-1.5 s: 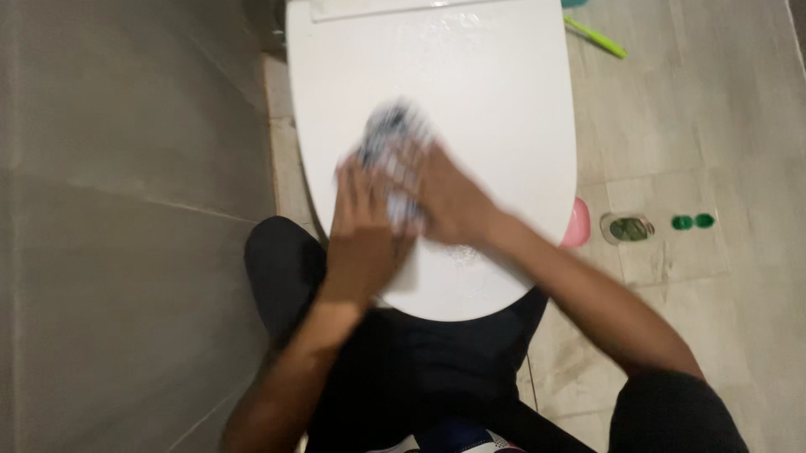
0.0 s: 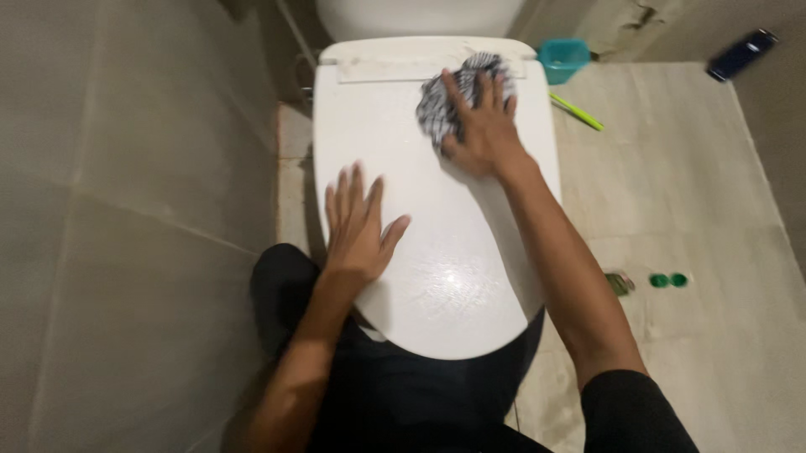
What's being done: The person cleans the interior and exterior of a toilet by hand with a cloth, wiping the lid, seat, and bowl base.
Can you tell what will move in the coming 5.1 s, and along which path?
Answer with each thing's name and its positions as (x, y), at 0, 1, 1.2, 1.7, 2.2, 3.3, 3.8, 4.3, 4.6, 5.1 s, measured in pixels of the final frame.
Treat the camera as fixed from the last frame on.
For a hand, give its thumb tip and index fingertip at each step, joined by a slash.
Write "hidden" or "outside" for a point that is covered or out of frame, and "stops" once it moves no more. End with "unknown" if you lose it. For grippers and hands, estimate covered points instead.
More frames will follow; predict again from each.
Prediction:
black and white checkered cloth: (460, 98) (301, 69) (305, 51) (473, 35) (540, 127) (513, 317) (432, 334) (381, 294) (349, 217) (351, 187)
left hand: (410, 221)/(381, 180) (361, 219)/(341, 201) (361, 221)/(341, 202) (357, 218)/(338, 201) (358, 218)/(339, 202) (364, 218)/(344, 203) (349, 223)/(343, 211) (381, 340)/(348, 297) (349, 218)/(314, 192) (350, 183)/(318, 157)
right hand: (440, 145)/(448, 75) (301, 88)/(299, 45) (308, 69)/(315, 28) (466, 51)/(483, 18) (528, 135)/(556, 112) (489, 333)/(536, 306) (407, 359)/(395, 347) (385, 346)/(377, 291) (452, 291)/(489, 239) (454, 278)/(493, 241)

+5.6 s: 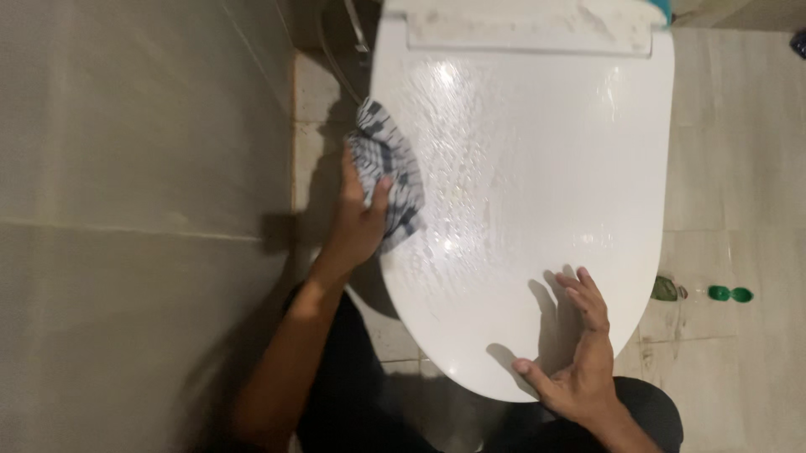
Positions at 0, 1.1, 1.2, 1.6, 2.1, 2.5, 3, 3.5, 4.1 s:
black and white checkered cloth: (387, 174) (513, 338) (530, 342) (576, 349) (591, 395) (647, 312) (633, 196) (621, 200) (616, 311)
left hand: (386, 175)/(352, 133) (529, 362)/(543, 349) (546, 364)/(567, 353) (601, 388)/(602, 358) outside/(624, 443) (572, 425)/(580, 345) (570, 405)/(577, 334) (569, 406)/(580, 334) (605, 414)/(586, 337)
right hand: (512, 355)/(570, 287) (721, 327)/(716, 241) (696, 372)/(714, 300) (640, 426)/(680, 379) (512, 422)/(606, 432) (591, 334)/(676, 298) (595, 211)/(640, 164) (583, 205)/(605, 157) (614, 333)/(637, 277)

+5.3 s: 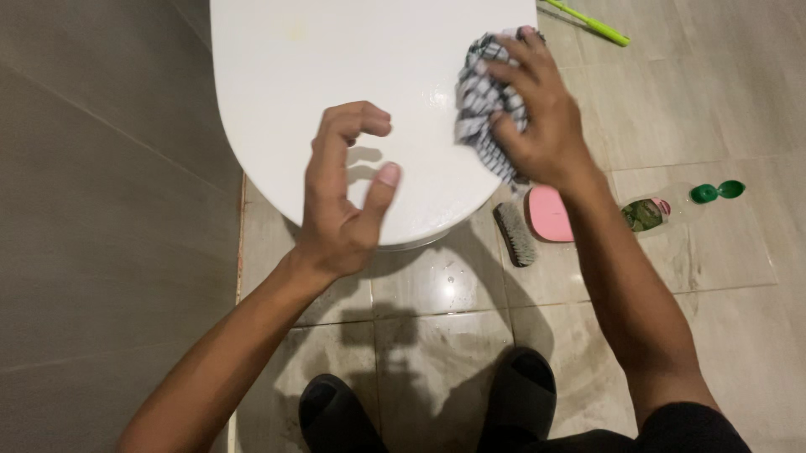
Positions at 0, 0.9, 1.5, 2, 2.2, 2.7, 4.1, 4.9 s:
black and white checkered cloth: (494, 103) (446, 186) (365, 196) (246, 104) (282, 181) (299, 208) (418, 268) (408, 274)
left hand: (396, 170)/(387, 136) (460, 240)/(433, 179) (292, 189)/(274, 158) (266, 121)/(267, 99) (291, 158)/(291, 134) (323, 211)/(341, 193) (398, 236)/(407, 234) (369, 249)/(382, 250)
right hand: (488, 120)/(483, 73) (547, 150)/(558, 95) (513, 136)/(516, 96) (511, 133)/(509, 97) (506, 137)/(505, 100) (510, 138)/(498, 120) (429, 253)/(427, 234) (416, 255)/(419, 253)

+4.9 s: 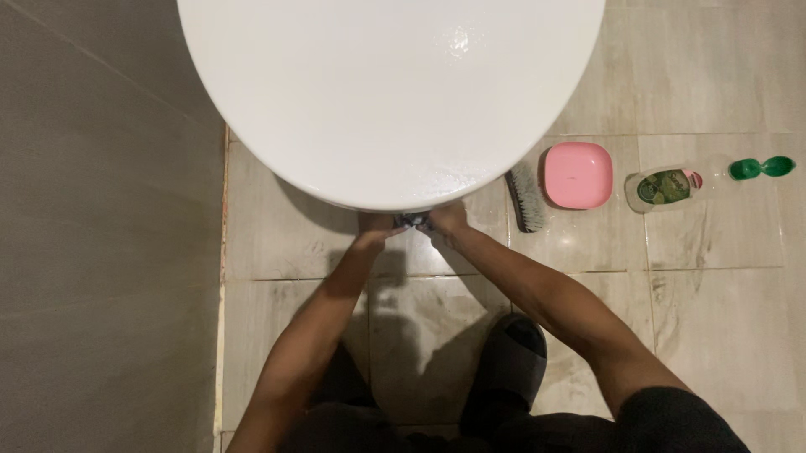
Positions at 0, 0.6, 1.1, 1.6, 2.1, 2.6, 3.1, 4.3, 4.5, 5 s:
black and white checkered cloth: (411, 220) (420, 216) (430, 212) (451, 203) (434, 139) (416, 66) hidden (536, 71) (504, 177) (538, 166)
left hand: (371, 191)/(384, 192) (436, 203)/(437, 187) (235, 197)/(241, 191) (254, 80)/(236, 42) (253, 108)/(229, 74) (250, 103)/(228, 71) (286, 101)/(264, 51) (302, 101)/(268, 57) (302, 105)/(268, 58) (302, 111)/(270, 66)
right hand: (420, 201)/(424, 198) (464, 150)/(468, 140) (427, 153)/(425, 149) (452, 128)/(441, 123) (446, 129)/(442, 113) (430, 79)/(426, 63) (446, 90)/(436, 67) (530, 99)/(533, 53) (506, 158)/(525, 103) (498, 186)/(549, 144)

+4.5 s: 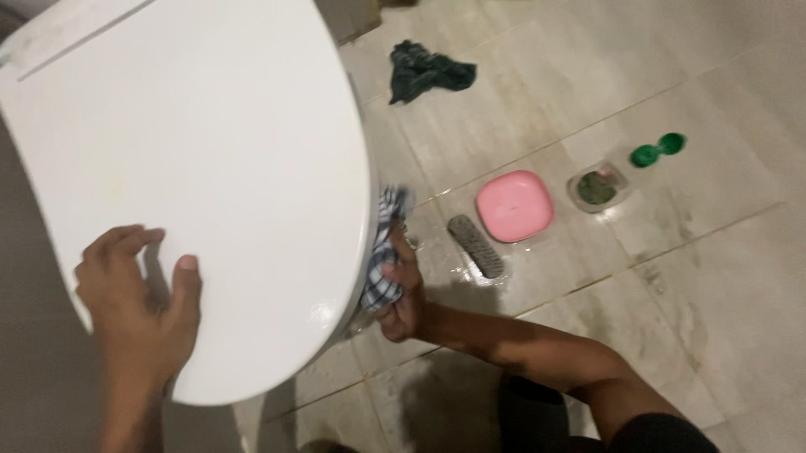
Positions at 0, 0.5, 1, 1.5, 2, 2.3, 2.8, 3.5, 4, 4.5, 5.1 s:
black and white checkered cloth: (384, 252) (382, 243) (327, 296) (297, 256) (219, 7) (180, 177) (146, 156) (57, 111) (66, 225) (215, 198) (287, 168)
left hand: (191, 266)/(156, 242) (199, 268)/(164, 244) (196, 273)/(159, 244) (186, 278)/(146, 247) (177, 283)/(146, 251) (181, 287)/(146, 254) (163, 288)/(150, 264) (112, 286)/(50, 282) (31, 333)/outside (73, 296)/(75, 270) (165, 277)/(127, 247)
right hand: (377, 236)/(373, 185) (365, 269)/(372, 227) (311, 360)/(272, 325) (289, 314)/(249, 280) (203, 79)/(163, 12) (194, 222)/(141, 196) (157, 195)/(128, 165) (54, 142)/(14, 115) (82, 280)/(66, 266) (240, 262)/(187, 232) (289, 213)/(271, 147)

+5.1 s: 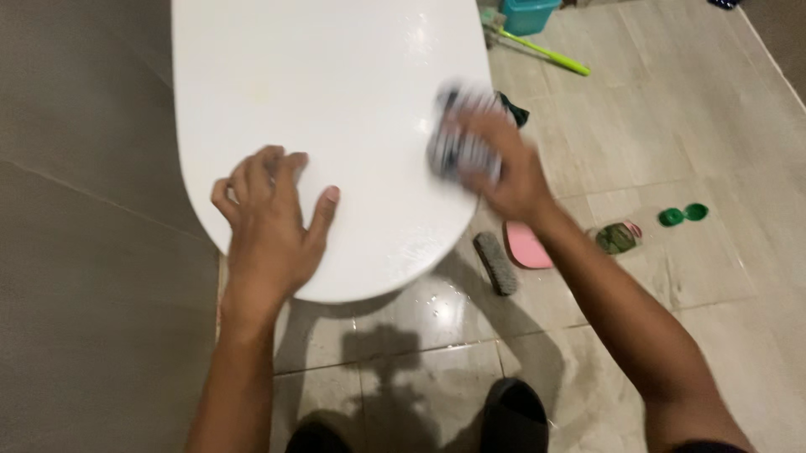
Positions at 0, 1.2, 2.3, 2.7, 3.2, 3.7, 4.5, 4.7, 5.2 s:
black and white checkered cloth: (466, 136) (462, 176) (429, 141) (397, 255) (393, 185) (372, 217) (377, 173) (330, 50) (424, 162)
left hand: (333, 194)/(303, 162) (331, 198)/(306, 165) (324, 207)/(303, 172) (306, 199)/(296, 167) (310, 203)/(295, 170) (302, 203)/(286, 164) (431, 217)/(413, 156) (378, 69)/(355, 26) (429, 214)/(438, 153)
right hand: (454, 171)/(456, 117) (447, 216)/(436, 167) (422, 190)/(389, 134) (403, 301)/(342, 265) (392, 246)/(351, 160) (396, 259)/(352, 224) (477, 169)/(469, 130) (531, 182)/(524, 144) (581, 179)/(576, 143)

